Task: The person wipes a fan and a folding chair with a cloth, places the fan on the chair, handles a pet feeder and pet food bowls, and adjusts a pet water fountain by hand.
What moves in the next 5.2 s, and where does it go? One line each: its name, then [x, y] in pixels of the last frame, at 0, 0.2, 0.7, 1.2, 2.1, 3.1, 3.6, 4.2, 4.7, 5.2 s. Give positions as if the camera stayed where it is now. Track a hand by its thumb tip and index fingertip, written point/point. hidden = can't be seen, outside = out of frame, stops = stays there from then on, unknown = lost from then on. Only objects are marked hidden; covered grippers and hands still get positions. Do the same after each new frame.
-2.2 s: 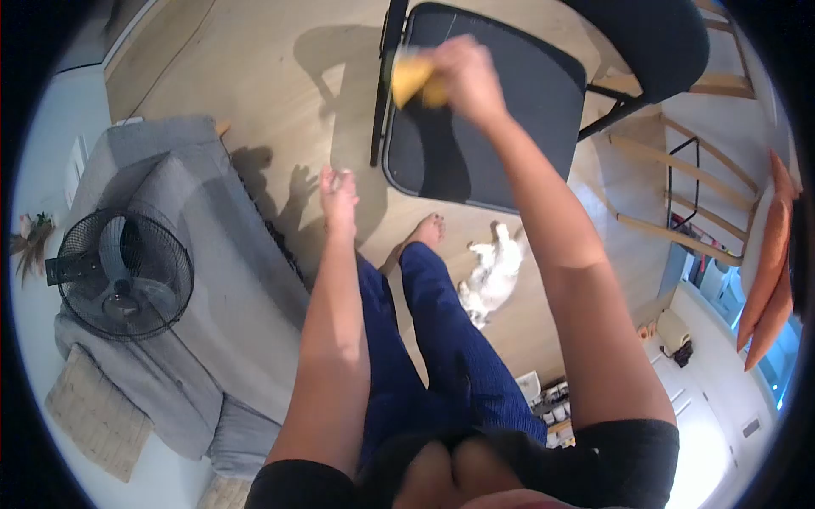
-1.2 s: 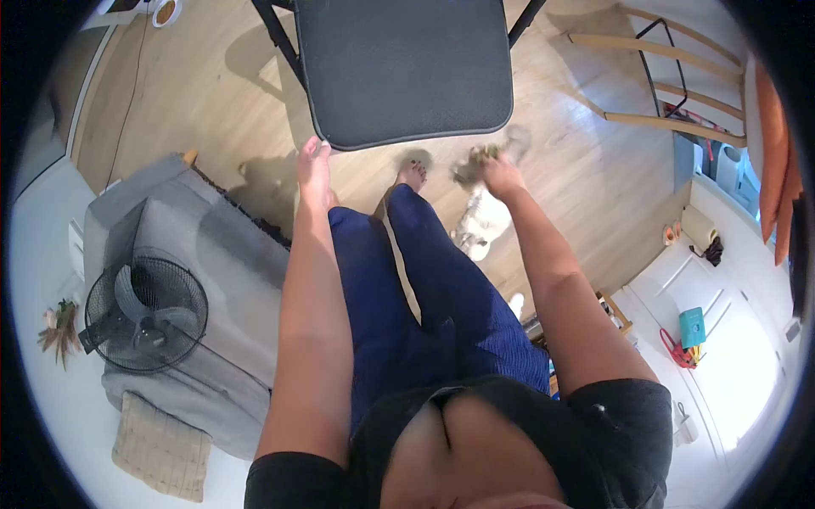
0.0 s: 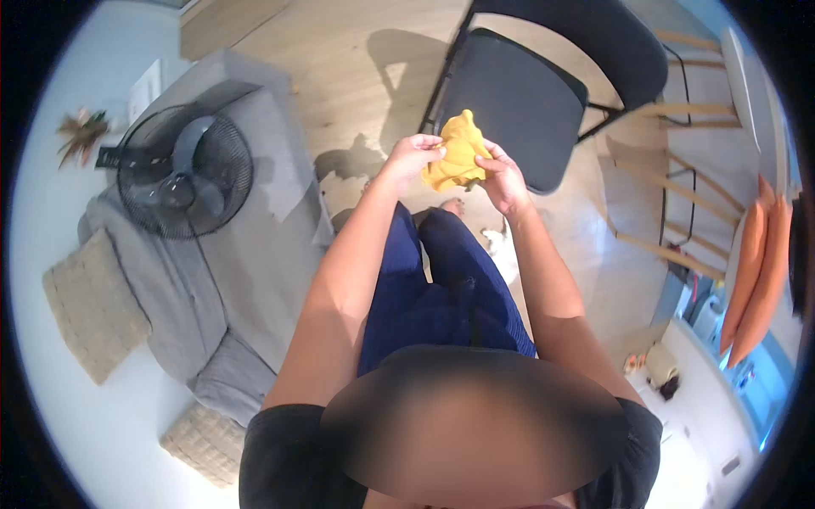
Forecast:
yellow cloth: [458, 153] [394, 120] [217, 73] [203, 78] stops
black electric fan: [182, 172] [182, 172] [182, 172] [182, 172] [194, 173] [172, 174] [216, 101] [544, 100] [566, 89] [574, 93]
left hand: [447, 148]/[443, 140] [375, 129]/[370, 124] [202, 75]/[201, 76] [156, 73]/[148, 72] [104, 151]/[114, 164] [53, 180]/[64, 169] unknown
right hand: [478, 154]/[472, 137] [462, 146]/[469, 118] [367, 140]/[373, 138] [207, 94]/[207, 87] [161, 146]/[142, 124] [208, 150]/[192, 118] [361, 101]/[359, 26] [647, 211]/[682, 163] [645, 166]/[678, 132] [637, 170]/[668, 130]

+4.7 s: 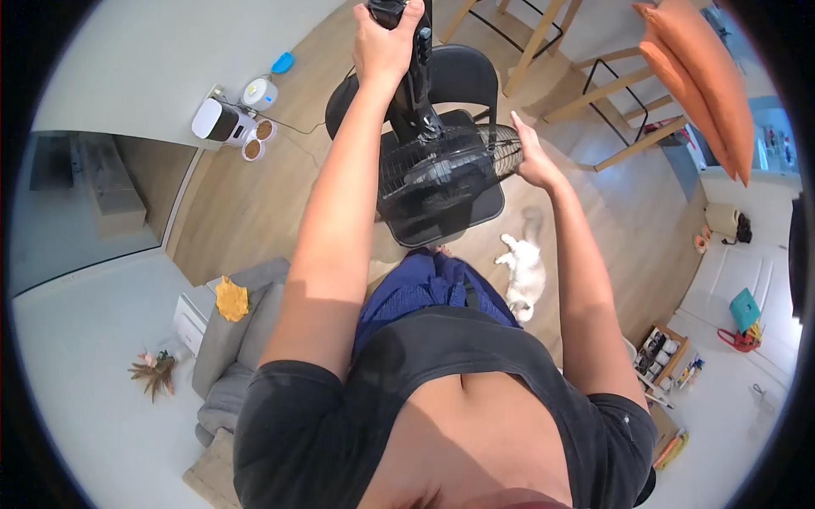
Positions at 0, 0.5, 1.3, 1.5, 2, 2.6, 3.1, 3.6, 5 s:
black electric fan: [436, 155] [444, 150] [436, 111] [418, 87] [394, 46] [366, 11] outside outside outside
left hand: outside/[378, 2] outside outside outside outside outside outside outside outside
right hand: [513, 161]/[513, 112] [509, 173]/[504, 122] [494, 129]/[491, 82] [473, 99]/[470, 57] [424, 29]/outside outside outside outside outside

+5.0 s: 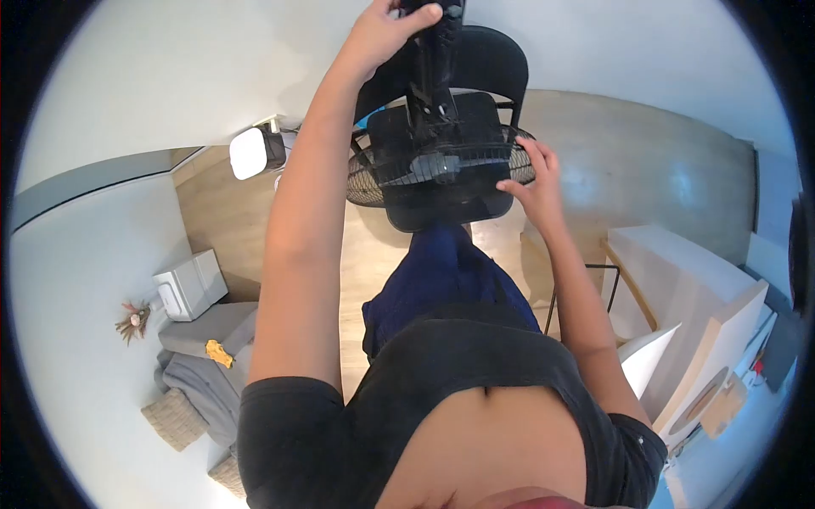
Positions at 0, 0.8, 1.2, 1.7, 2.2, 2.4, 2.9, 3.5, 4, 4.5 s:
black electric fan: [437, 146] [440, 142] [422, 135] [434, 131] [435, 117] [438, 113] [440, 102] [442, 80] [448, 106] [442, 111]
black folding chair: [471, 121] [398, 130] [415, 122] [435, 122] [421, 110] [413, 106] [406, 105] [421, 124] stops
left hand: [437, 7]/outside [347, 93]/[319, 79] [356, 82]/[328, 70] [366, 73]/[342, 60] [364, 59]/[336, 50] [361, 54]/[333, 48] [362, 43]/[334, 36] outside [373, 61]/[362, 59] [355, 113]/[367, 124]
right hand: [501, 185]/[521, 141] [494, 56]/[501, 38] [465, 43]/[474, 31] [473, 44]/[488, 30] [482, 30]/[488, 11] [468, 26]/[476, 0] [465, 11]/outside [424, 23]/outside [568, 116]/[567, 123] [550, 107]/[531, 111]

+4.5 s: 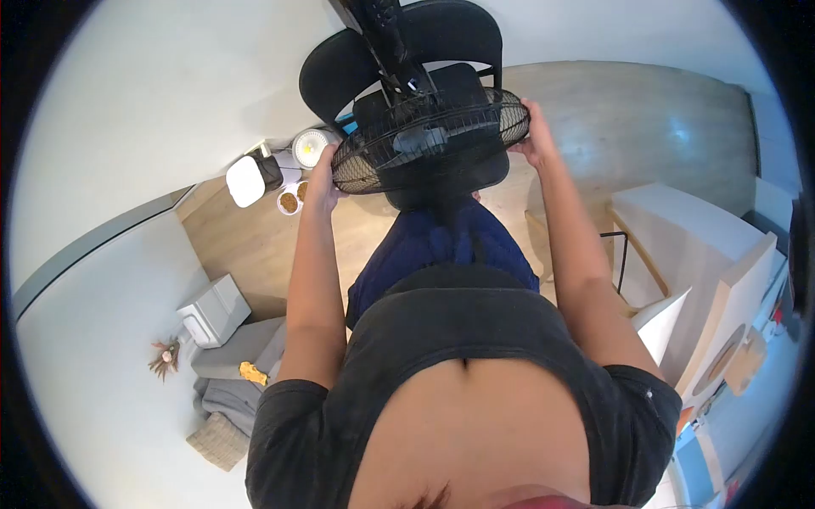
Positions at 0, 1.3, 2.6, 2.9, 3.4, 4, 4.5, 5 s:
black power cord with plug: hidden hidden [264, 159] [268, 171] [246, 202] [279, 232] [556, 97] hidden
left hand: [336, 142]/[350, 148] [298, 202]/[298, 201] [264, 200]/[257, 185] [266, 201]/[258, 185] [276, 208]/[273, 191] [304, 221]/[313, 218] [361, 94]/[364, 86] [368, 97]/[369, 86]
right hand: [527, 99]/[510, 104] [395, 220]/[394, 218] [265, 167]/[269, 167] [275, 183]/[279, 183] [261, 219]/[265, 217] [358, 67]/[354, 60] [559, 80]/[553, 84] [443, 87]/[445, 76]

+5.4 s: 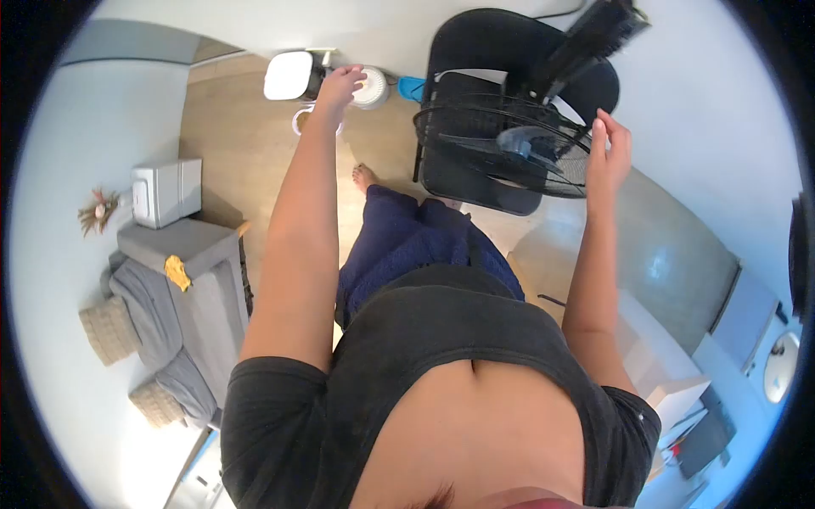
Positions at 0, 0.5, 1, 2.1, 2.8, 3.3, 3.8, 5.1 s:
white automatic pet feeder: [293, 76] [293, 76] [293, 76] [302, 85] [283, 95] [283, 95] [285, 97] [242, 113]
white power adapter with cable: [327, 58] [327, 58] [327, 58] hidden [320, 101] hidden hidden [219, 98]
left hand: [359, 69]/[363, 68] [334, 127]/[335, 124] [275, 134]/[279, 135] [296, 102]/[288, 91] [269, 92]/[264, 83] [270, 88]/[274, 81] [263, 85]/[274, 79] [219, 102]/[219, 94]
right hand: [593, 120]/[593, 113] [346, 123]/[346, 115] [321, 140]/[327, 141] [342, 95]/[342, 88] [308, 113]/[301, 101] [279, 79]/[286, 64] [287, 90]/[303, 82] [328, 111]/[331, 105]

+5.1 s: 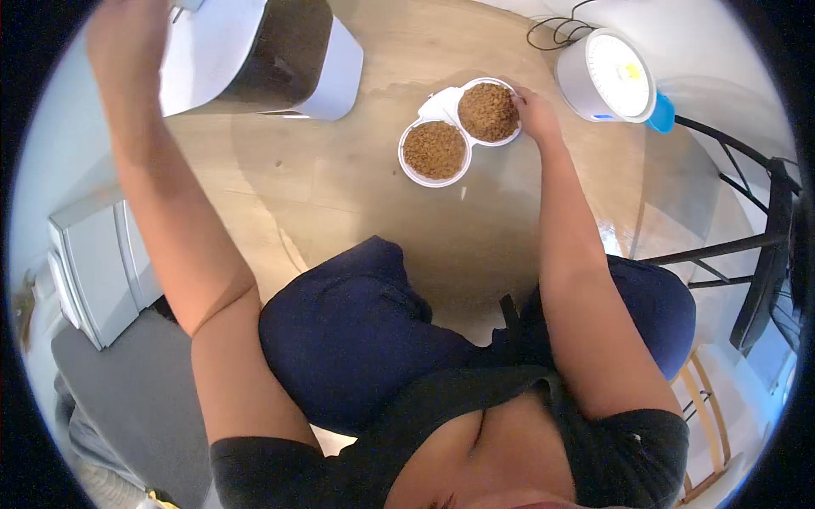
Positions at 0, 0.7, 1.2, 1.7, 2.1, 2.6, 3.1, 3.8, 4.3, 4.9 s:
white automatic pet feeder: [261, 57] [263, 83] stops
double pet bowl with kibble: [461, 131] [356, 166] [339, 171] stops
white round pet water fountain: [606, 76] [606, 76] [606, 76] [606, 76] [606, 76] [606, 76] [606, 76] [606, 76] [606, 76] [618, 89]
right hand: [511, 100]/[512, 87] [413, 125]/[414, 124] [394, 128]/[396, 126] [410, 192]/[399, 184] [392, 170]/[376, 162] [400, 135]/[396, 129] [403, 161]/[404, 158] [460, 95]/[456, 86] [653, 107]/[656, 115] [652, 111]/[652, 105]

